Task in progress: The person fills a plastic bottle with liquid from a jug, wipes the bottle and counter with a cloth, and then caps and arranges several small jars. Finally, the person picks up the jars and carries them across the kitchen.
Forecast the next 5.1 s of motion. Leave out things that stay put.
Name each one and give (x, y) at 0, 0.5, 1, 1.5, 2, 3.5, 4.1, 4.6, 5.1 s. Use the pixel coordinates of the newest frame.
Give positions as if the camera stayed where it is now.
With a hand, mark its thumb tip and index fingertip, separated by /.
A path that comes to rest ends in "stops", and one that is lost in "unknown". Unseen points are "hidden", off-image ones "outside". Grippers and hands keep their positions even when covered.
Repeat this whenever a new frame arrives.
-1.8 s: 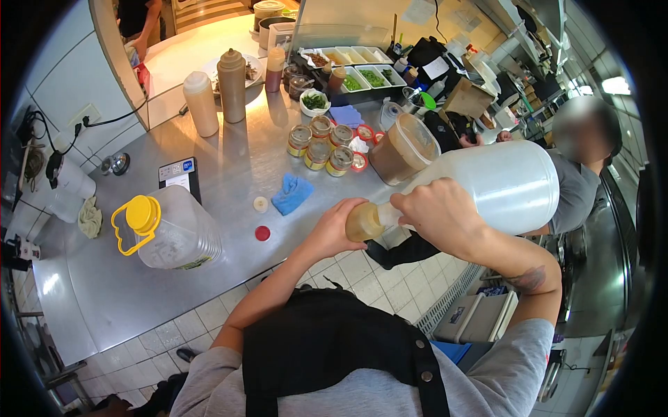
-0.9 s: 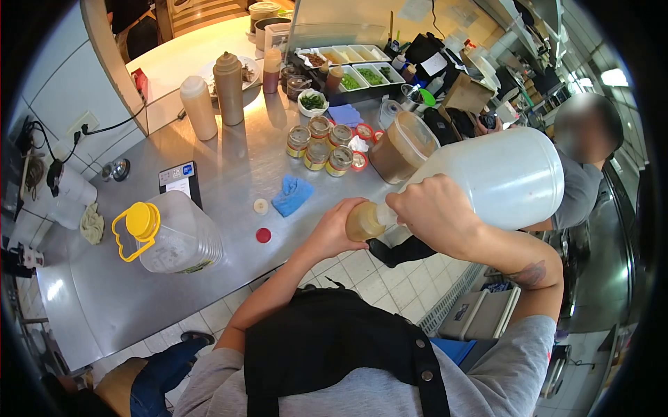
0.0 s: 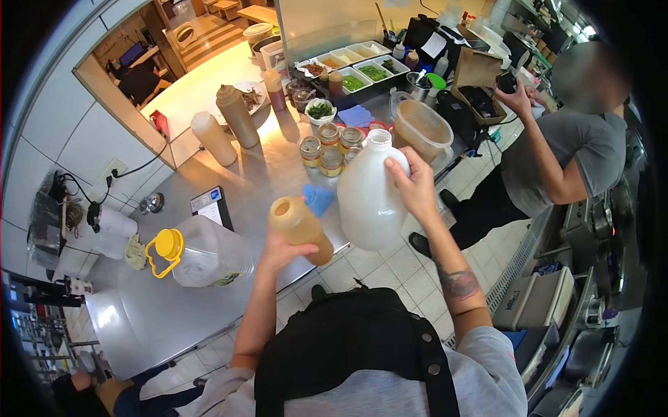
large white plastic jug: (373, 194) (348, 186) stops
translucent squeeze bottle: (301, 229) (272, 247) (308, 247) (398, 277) (470, 279) (438, 217) (423, 206) (431, 205) (508, 241)
left hand: (317, 248)/(299, 201) (288, 262)/(262, 215) (320, 266)/(307, 214) (397, 299)/(414, 253) (467, 303)/(481, 265) (444, 239)/(444, 200) (430, 228)/(429, 191) (438, 233)/(439, 195) (506, 262)/(514, 234)
right hand: (385, 162)/(389, 161) (366, 173)/(375, 168) (426, 211)/(442, 204) (451, 324)/(457, 326) (489, 314)/(494, 316) (433, 267)/(440, 265) (426, 258)/(433, 255) (430, 264)/(437, 261) (466, 312)/(470, 315)

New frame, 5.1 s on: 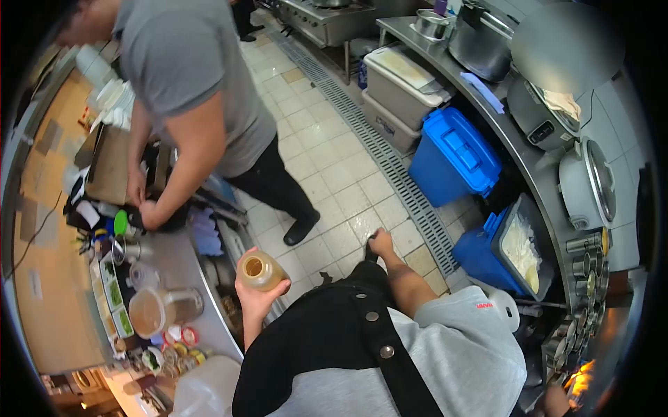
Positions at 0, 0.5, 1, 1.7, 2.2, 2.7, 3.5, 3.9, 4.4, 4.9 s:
translucent squeeze bottle: (262, 272) (344, 113) (315, 46) (256, 27) (193, 54) (153, 72) (145, 89) (147, 89) (142, 88) (142, 88)
soy sauce bottle with red flip cap: hidden hidden hidden (91, 114) (91, 114) (91, 114) (91, 114) (90, 114) (87, 73) (136, 47)
left hand: (289, 282)/(256, 251) (365, 118)/(344, 105) (327, 43)/(315, 43) (265, 22)/(252, 26) (200, 48)/(186, 54) (158, 65)/(149, 73) (146, 84)/(139, 94) (148, 86)/(140, 95) (147, 77)/(136, 89) (147, 49)/(134, 55)
right hand: (370, 240)/(376, 233) (415, 137)/(419, 135) (398, 101)/(400, 99) (319, 37)/(320, 39) (235, 36)/(235, 38) (154, 40)/(154, 42) (82, 120)/(81, 118) (82, 117)/(81, 115) (77, 75)/(76, 73) (128, 49)/(124, 50)

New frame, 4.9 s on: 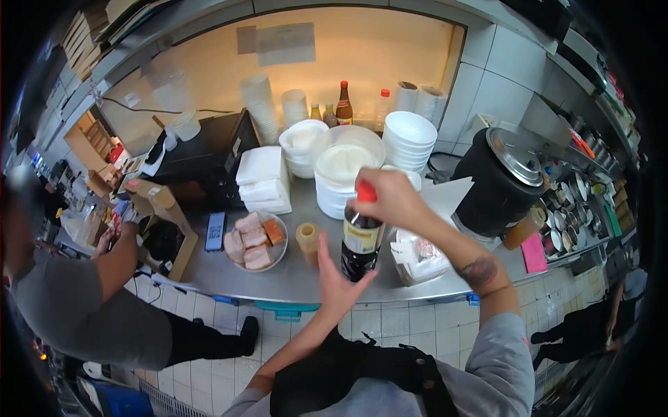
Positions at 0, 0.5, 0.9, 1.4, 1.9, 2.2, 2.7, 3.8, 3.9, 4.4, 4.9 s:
translucent squeeze bottle: (309, 242) (309, 242) (309, 242) (310, 240) (330, 261) (340, 264) (339, 259) (343, 257) stops
soy sauce bottle with red flip cap: (361, 236) (357, 259) (358, 258) (355, 258) (390, 286) (403, 285) (408, 274) (410, 270) (410, 270) (409, 271) (400, 271)
left hand: (372, 271)/(322, 236) (374, 272)/(338, 236) (369, 280)/(341, 237) (322, 252)/(302, 229) (330, 275)/(327, 243) (336, 279)/(337, 244) (336, 273)/(336, 238) (340, 272)/(339, 237) stops
right hand: (352, 206)/(365, 188) (353, 259)/(363, 244) (362, 221)/(364, 237) (335, 270)/(364, 239) (380, 300)/(392, 261) (395, 298)/(399, 256) (404, 288)/(398, 246) (408, 283)/(399, 239) (407, 283)/(399, 240) (407, 285)/(399, 241) (394, 287)/(401, 244)

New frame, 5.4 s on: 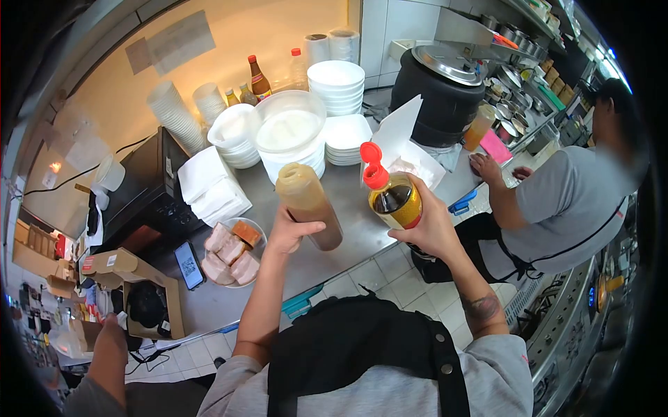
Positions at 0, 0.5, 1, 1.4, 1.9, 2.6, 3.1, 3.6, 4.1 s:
translucent squeeze bottle: (309, 205) (306, 207) (332, 216) (334, 216) (333, 215) (337, 214) (290, 212) (304, 214) (328, 212)
soy sauce bottle with red flip cap: (402, 211) (392, 211) (409, 205) (416, 202) (414, 203) (406, 207) (363, 214) (382, 199) (407, 195)
left hand: (324, 226)/(316, 192) (323, 228)/(313, 197) (336, 240)/(327, 200) (336, 239)/(329, 199) (336, 239)/(327, 199) (343, 240)/(332, 203) (307, 230)/(295, 201) (318, 237)/(303, 207) (333, 234)/(320, 196)
right hand: (393, 232)/(406, 175) (385, 235)/(392, 179) (413, 222)/(393, 177) (419, 218)/(396, 177) (417, 217)/(394, 176) (408, 231)/(398, 179) (350, 231)/(368, 185) (384, 219)/(367, 169) (407, 210)/(386, 170)

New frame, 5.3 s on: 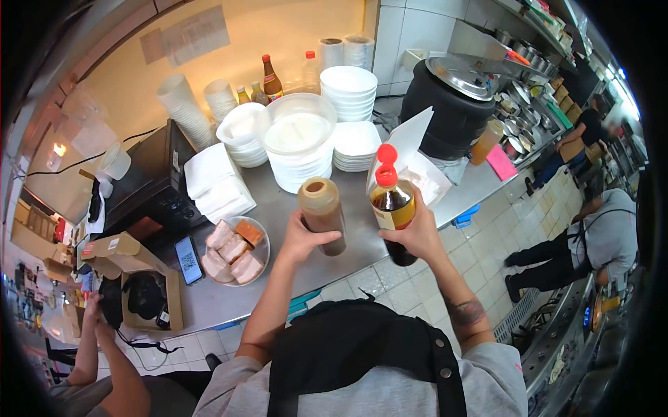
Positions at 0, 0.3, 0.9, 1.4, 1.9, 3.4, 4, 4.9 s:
translucent squeeze bottle: (323, 215) (292, 215) (272, 218) (269, 219) (292, 215) (282, 344) outside hidden
soy sauce bottle with red flip cap: (395, 216) (367, 216) (359, 202) (355, 197) (329, 9) (292, 78) (292, 78) hidden
left hand: (338, 235)/(328, 206) (309, 236)/(291, 195) (289, 233)/(266, 192) (289, 233)/(266, 211) (319, 221)/(292, 209) (303, 325)/(278, 343) outside unknown
right hand: (381, 235)/(401, 183) (351, 225)/(378, 192) (350, 186)/(353, 171) (350, 176)/(356, 149) outside (291, 53)/(284, 40) (276, 88)/(223, 70) outside

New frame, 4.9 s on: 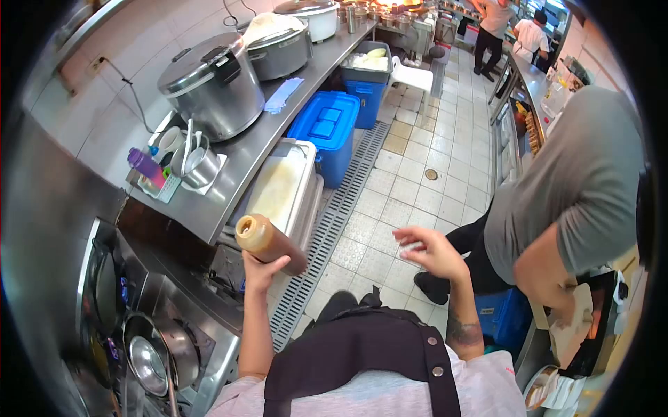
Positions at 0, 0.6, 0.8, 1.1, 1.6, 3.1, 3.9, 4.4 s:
translucent squeeze bottle: (270, 245) (320, 94) (364, 73) (413, 57) (466, 45) (550, 105) stops
small white squeeze bottle cap: hidden hidden hidden (554, 124) (554, 124) (554, 96) hidden hidden
left hand: (289, 260)/(265, 223) (331, 104)/(318, 82) (372, 82)/(363, 64) (419, 64)/(413, 50) (469, 51)/(467, 45) (550, 107)/(553, 105) stops
right hand: (402, 256)/(396, 233) (441, 136)/(447, 130) (463, 135)/(470, 132) (489, 116)/(495, 117) (509, 97)/(515, 100) (554, 93)/(554, 92) stops

